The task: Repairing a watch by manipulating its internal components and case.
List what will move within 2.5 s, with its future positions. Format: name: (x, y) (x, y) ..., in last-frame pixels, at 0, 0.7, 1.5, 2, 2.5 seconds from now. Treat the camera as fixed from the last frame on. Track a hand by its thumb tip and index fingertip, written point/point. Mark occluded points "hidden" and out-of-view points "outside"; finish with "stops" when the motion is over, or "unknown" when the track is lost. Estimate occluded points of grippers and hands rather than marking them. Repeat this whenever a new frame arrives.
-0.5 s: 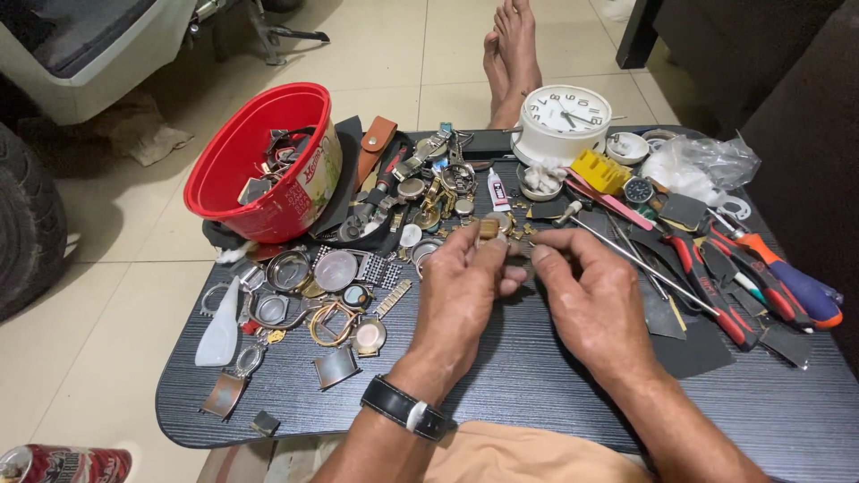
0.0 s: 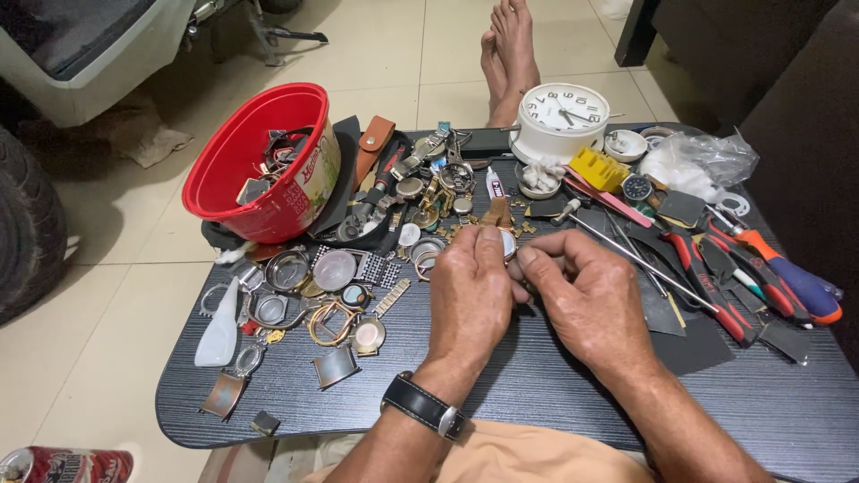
small thin metal tool: (515, 259) (519, 256) (536, 240) (569, 215) (591, 205)
left hand: (489, 231)/(511, 251) (488, 234)/(505, 242) (483, 234)/(493, 235) (490, 238)/(500, 239) (483, 237)/(493, 236)
right hand: (525, 256)/(520, 252) (525, 262)/(526, 255) (546, 252)/(536, 236) (575, 228)/(563, 223) (599, 220)/(585, 221)

